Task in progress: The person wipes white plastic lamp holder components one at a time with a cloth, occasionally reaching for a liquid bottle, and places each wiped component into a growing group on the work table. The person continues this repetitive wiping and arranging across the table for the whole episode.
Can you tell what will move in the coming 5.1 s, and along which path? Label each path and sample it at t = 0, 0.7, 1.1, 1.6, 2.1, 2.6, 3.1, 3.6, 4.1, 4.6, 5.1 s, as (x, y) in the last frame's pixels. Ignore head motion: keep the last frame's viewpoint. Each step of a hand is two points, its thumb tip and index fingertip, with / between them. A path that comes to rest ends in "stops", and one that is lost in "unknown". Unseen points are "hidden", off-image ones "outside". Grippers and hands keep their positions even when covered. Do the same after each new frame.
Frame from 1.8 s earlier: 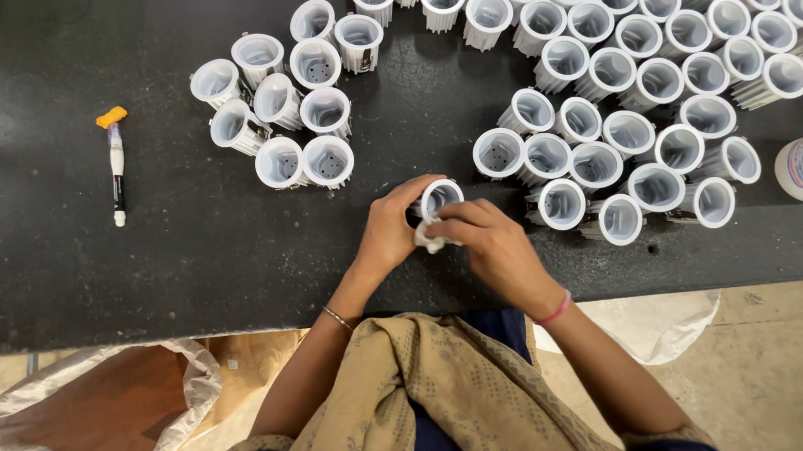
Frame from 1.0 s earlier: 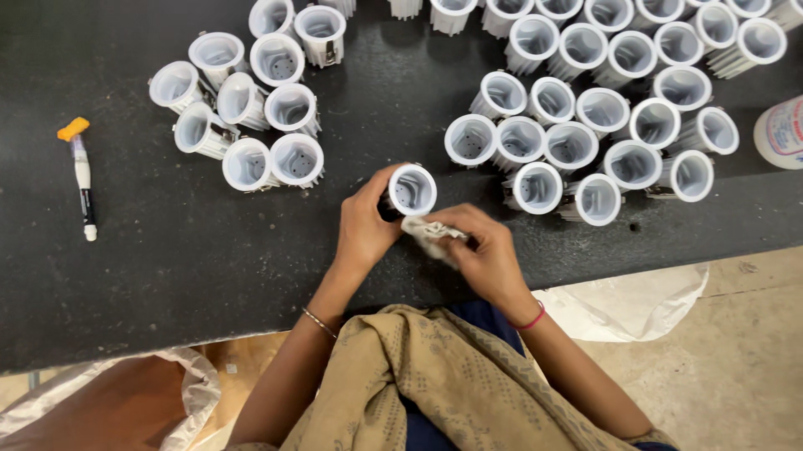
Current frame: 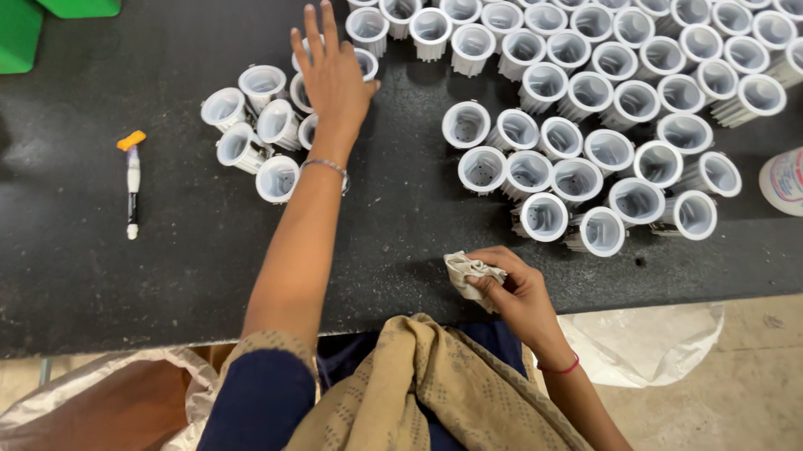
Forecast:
crumpled white cloth: (470, 276) (458, 218) (412, 212) (438, 204) (437, 286) (456, 285) (442, 255) (411, 210) (419, 249) (416, 233) (437, 267)
white plastic lamp holder: (363, 65) (405, 208) (408, 209) (413, 207) (446, 219) (497, 209) stops
white plastic lamp holder: (320, 176) (320, 176) (320, 176) (320, 176) (320, 176) (320, 176) (378, 226) (391, 227) (391, 224) (392, 222) (431, 159)
left hand: (380, 79)/(349, 49) (415, 227)/(399, 154) (424, 234)/(401, 154) (424, 229)/(397, 154) (453, 241)/(442, 199) (414, 212)/(406, 175) (379, 252)/(380, 198) (406, 245)/(383, 202) (401, 248)/(386, 200) (405, 246)/(386, 201) (445, 187)/(423, 137)
right hand: (470, 279)/(465, 262) (458, 218)/(458, 196) (438, 225)/(407, 201) (458, 219)/(435, 193) (470, 302)/(433, 277) (483, 302)/(450, 275) (456, 262)/(439, 241) (427, 224)/(409, 199) (460, 256)/(418, 249) (447, 243)/(412, 224) (458, 281)/(433, 258)

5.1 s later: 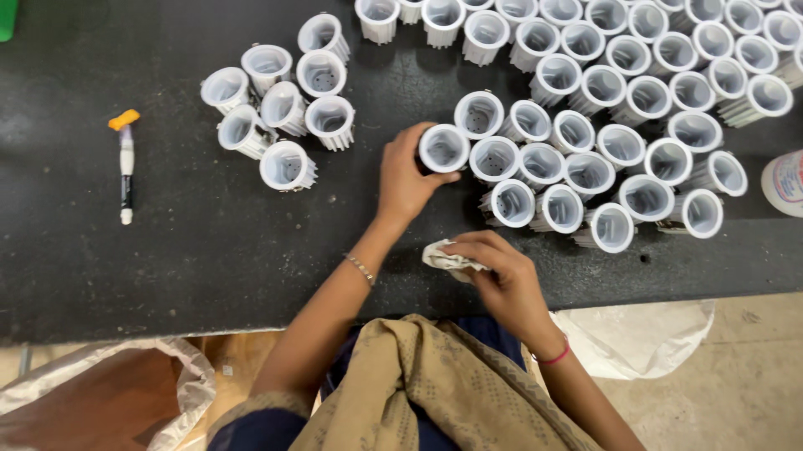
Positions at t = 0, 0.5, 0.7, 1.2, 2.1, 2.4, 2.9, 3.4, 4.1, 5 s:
crumpled white cloth: (449, 259) (460, 252) (458, 252) (445, 210) (419, 220) (410, 197) (423, 260) (458, 268) (408, 211) (375, 187)
white plastic lamp holder: (330, 120) (336, 118) (377, 169) (385, 198) (390, 200) (388, 200) (405, 193) (461, 188) stops
white plastic lamp holder: (286, 167) (286, 167) (286, 167) (286, 167) (286, 167) (286, 167) (286, 167) (286, 167) (358, 204) (356, 208)
left hand: (455, 178)/(435, 127) (353, 141)/(345, 123) (360, 189)/(370, 177) (406, 224)/(383, 161) (403, 217)/(369, 150) (402, 220)/(369, 155) (422, 216)/(395, 167) (437, 220)/(397, 168) (364, 223)/(345, 186) (362, 224)/(347, 185)
right hand: (469, 274)/(446, 250) (474, 262)/(456, 242) (474, 261)/(456, 241) (451, 215)/(444, 194) (454, 227)/(417, 214) (429, 209)/(407, 186) (435, 273)/(419, 247) (465, 277)/(456, 253) (411, 217)/(406, 193) (403, 205)/(376, 180)

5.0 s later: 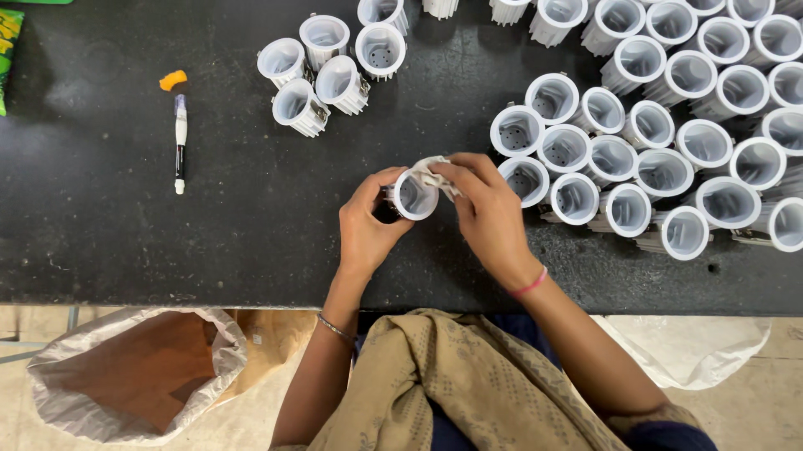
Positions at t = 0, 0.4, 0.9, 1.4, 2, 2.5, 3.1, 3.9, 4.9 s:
crumpled white cloth: (435, 175) (437, 217) (474, 263) (498, 257) (499, 253) (485, 197) (435, 174) (435, 184) (492, 260)
white plastic lamp holder: (412, 195) (413, 188) (460, 91) (515, 78) stops
white plastic lamp holder: (380, 49) (380, 49) (380, 49) (380, 49) (426, 181) (430, 189) (421, 195) (409, 186) (469, 112)
left hand: (414, 211)/(403, 170) (421, 208)/(401, 172) (468, 118)/(449, 68) (428, 82)/(415, 30) (409, 211)/(432, 142) (429, 211)/(419, 166) (435, 224)/(417, 168) (425, 219)/(402, 163) (429, 107)/(433, 38)
right hand: (461, 196)/(438, 168) (452, 232)/(435, 203) (484, 271)/(473, 248) (500, 262)/(494, 245) (500, 256)/(495, 237) (486, 202)/(485, 179) (447, 189)/(432, 164) (456, 195)/(436, 172) (502, 266)/(488, 245)

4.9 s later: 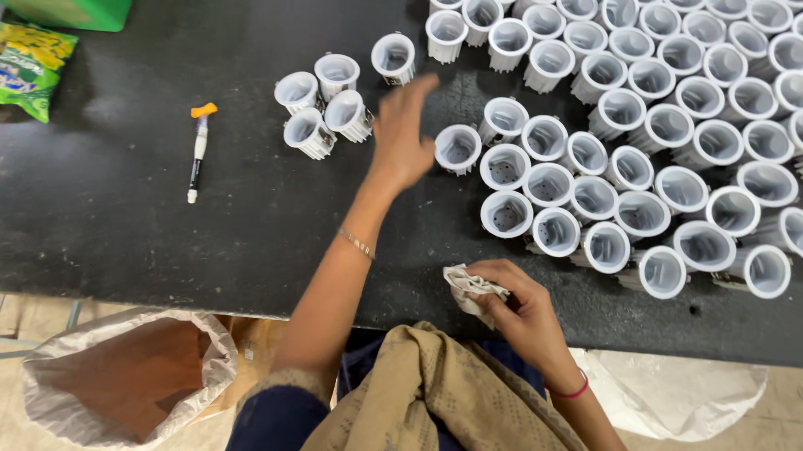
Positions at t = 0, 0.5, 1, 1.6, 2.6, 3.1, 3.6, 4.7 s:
crumpled white cloth: (470, 289) (483, 299) (456, 247) (434, 257) (468, 286) (460, 288) (435, 280) (391, 257)
white plastic lamp holder: (393, 58) (411, 114) (410, 238) (410, 238) (466, 191) (459, 191) stops
white plastic lamp holder: (348, 115) (348, 115) (348, 115) (348, 115) (348, 115) (362, 138) (383, 218) (381, 226)
left hand: (424, 142)/(428, 81) (406, 116)/(405, 82) (411, 260)/(400, 196) (407, 258)/(389, 188) (445, 221)/(440, 175) (356, 155)/(358, 147) (385, 246)/(363, 178) (381, 250)/(378, 197)
right hand: (480, 296)/(467, 274) (489, 306)/(480, 285) (459, 253)/(456, 230) (473, 271)/(434, 251) (477, 293)/(465, 272) (467, 295)/(457, 273) (443, 284)/(432, 265) (431, 265)/(390, 255)

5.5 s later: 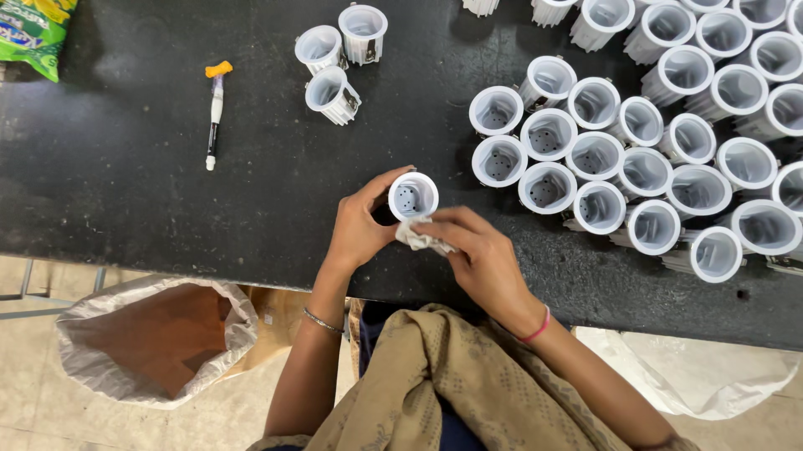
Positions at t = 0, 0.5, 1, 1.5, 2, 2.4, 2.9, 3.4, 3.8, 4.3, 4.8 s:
crumpled white cloth: (422, 236) (455, 230) (488, 253) (490, 252) (473, 243) (424, 175) (418, 220) (426, 200) (457, 245) (472, 251) (480, 259)
white plastic lamp holder: (412, 198) (401, 173) (502, 56) (500, 68) stops
white plastic lamp holder: (331, 95) (331, 95) (331, 95) (331, 95) (377, 133) (405, 191) (403, 189) (403, 188) (411, 125) (634, 18) (631, 67)
left hand: (418, 223)/(408, 168) (417, 201)/(399, 144) (496, 75)/(496, 39) (400, 95)/(354, 55) (394, 160)/(360, 110) (406, 219)/(402, 163) (396, 214)/(401, 162) (398, 213)/(396, 161) (428, 158)/(395, 89) (634, 50)/outside (640, 93)/(613, 55)
right hand: (451, 249)/(417, 225) (493, 254)/(457, 229) (507, 270)/(487, 247) (513, 268)/(489, 245) (489, 257)/(473, 233) (439, 194)/(425, 167) (459, 230)/(417, 215) (450, 220)/(423, 189) (471, 259)/(455, 232) (484, 266)/(472, 240) (488, 268)/(474, 242)

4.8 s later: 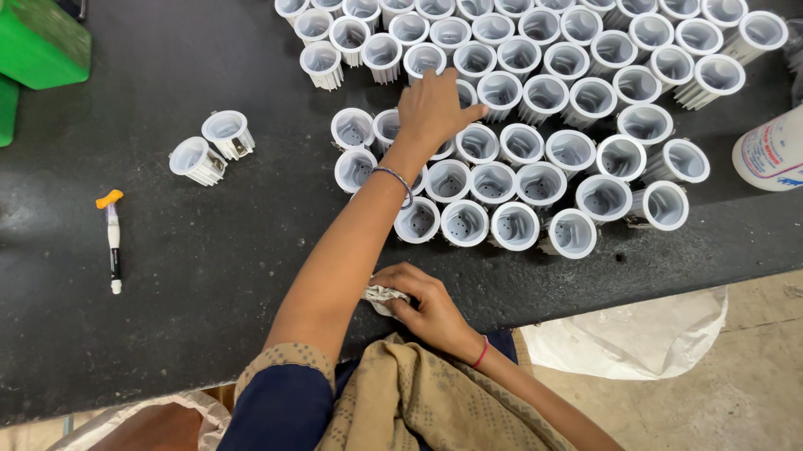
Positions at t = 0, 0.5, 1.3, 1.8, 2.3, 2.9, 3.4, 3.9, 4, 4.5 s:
crumpled white cloth: (384, 298) (381, 294) (377, 292) (361, 286) (273, 252) (292, 238) (311, 256) (273, 283) (282, 292) (362, 310)
white plastic lamp holder: (228, 134) (228, 134) (228, 129) (287, 237) (296, 248) (290, 255) (294, 252) (300, 253) (299, 255) (276, 172)
left hand: (483, 113)/(451, 89) (444, 87)/(439, 92) (251, 138)/(201, 114) (297, 260)/(273, 222) (305, 270)/(281, 227) (301, 271)/(281, 234) (303, 270)/(283, 232) (307, 270)/(286, 238) (306, 270)/(283, 236) (301, 186)/(268, 164)
right hand: (395, 305)/(373, 285) (394, 303)/(376, 283) (391, 301)/(371, 284) (372, 291)/(356, 272) (313, 255)/(266, 248) (330, 251)/(287, 233) (326, 263)/(302, 240) (318, 284)/(269, 284) (321, 288)/(273, 292) (396, 312)/(354, 304)

